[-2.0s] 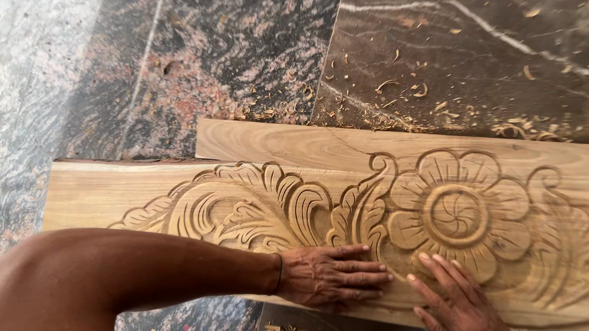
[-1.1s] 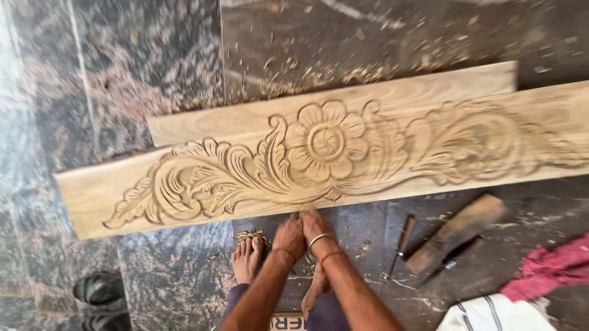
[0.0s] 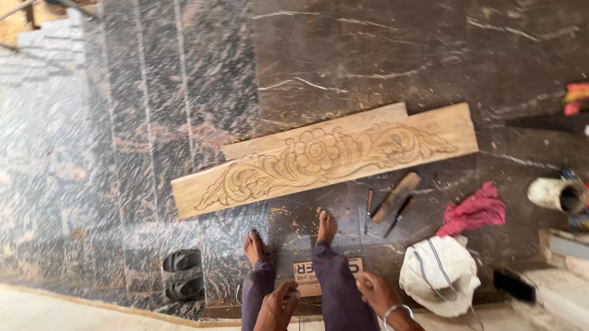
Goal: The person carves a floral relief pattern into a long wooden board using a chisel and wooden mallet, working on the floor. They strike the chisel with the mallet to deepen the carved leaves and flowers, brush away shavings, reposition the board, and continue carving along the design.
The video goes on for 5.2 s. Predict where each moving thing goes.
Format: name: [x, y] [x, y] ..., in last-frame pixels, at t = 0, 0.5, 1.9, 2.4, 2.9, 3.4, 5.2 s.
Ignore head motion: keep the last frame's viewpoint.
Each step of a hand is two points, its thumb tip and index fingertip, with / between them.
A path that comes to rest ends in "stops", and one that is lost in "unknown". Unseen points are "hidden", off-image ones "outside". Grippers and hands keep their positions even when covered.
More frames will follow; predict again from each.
wooden block mallet: [396, 197] [396, 197] [404, 202] [404, 203] [421, 203] [440, 195] [435, 176]
wooden-handled chisel: [368, 210] [368, 210] [368, 210] [368, 210] [368, 210] [382, 217] [398, 134]
left hand: [297, 294]/[297, 286] [270, 275]/[270, 269] [338, 171]/[341, 158] [338, 178]/[348, 166] [371, 175]/[379, 174] [386, 218]/[393, 219] [401, 135]/[402, 130]
right hand: [353, 279]/[354, 274] [328, 278]/[328, 271] [402, 210]/[423, 221] [405, 213]/[425, 221] [424, 196]/[433, 200] [439, 186]/[459, 193] [433, 177]/[452, 165]

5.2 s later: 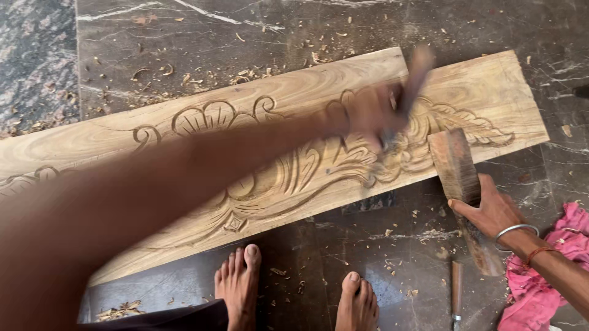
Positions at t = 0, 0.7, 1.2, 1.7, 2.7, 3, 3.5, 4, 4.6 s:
wooden block mallet: [466, 200] [477, 135] [466, 127] [413, 116] [422, 127] [423, 128] [420, 127] [398, 64] [400, 62]
wooden-handled chisel: [405, 103] [359, 60] [310, 71] [284, 93] [302, 116] [303, 114] [303, 118] hidden hidden
left hand: [399, 120]/[397, 111] [381, 76]/[376, 55] [335, 86]/[336, 73] [297, 114]/[290, 97] [323, 134]/[316, 129] [323, 129]/[315, 123] [323, 132]/[316, 127] [315, 137]/[317, 121] [310, 134]/[306, 122]
right hand: [452, 203]/[479, 179] [478, 152]/[487, 137] [473, 151]/[474, 114] [395, 130]/[394, 98] [401, 137]/[401, 97] [399, 138]/[401, 100] [398, 138]/[399, 100] [391, 92]/[357, 40] [388, 59]/[330, 57]

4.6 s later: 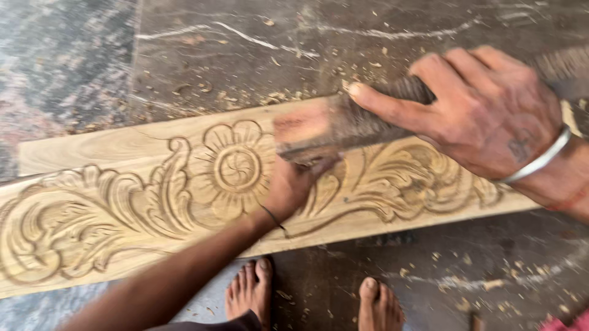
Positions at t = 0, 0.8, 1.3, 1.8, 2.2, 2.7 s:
wooden block mallet: [428, 103] [386, 93] [352, 98] [367, 46] [380, 43] [398, 38]
wooden-handled chisel: hidden hidden [311, 150] [314, 123] [316, 108] [324, 107]
left hand: [332, 160]/[329, 147] [321, 159]/[328, 150] [316, 142]/[322, 142] [326, 110]/[322, 119] [334, 96]/[325, 108] [330, 68]/[335, 88]
right hand: [416, 99]/[356, 92] [382, 92]/[323, 103] [367, 288]/[376, 285] [377, 293]/[388, 293] [377, 299]/[392, 299] [377, 299]/[382, 295]

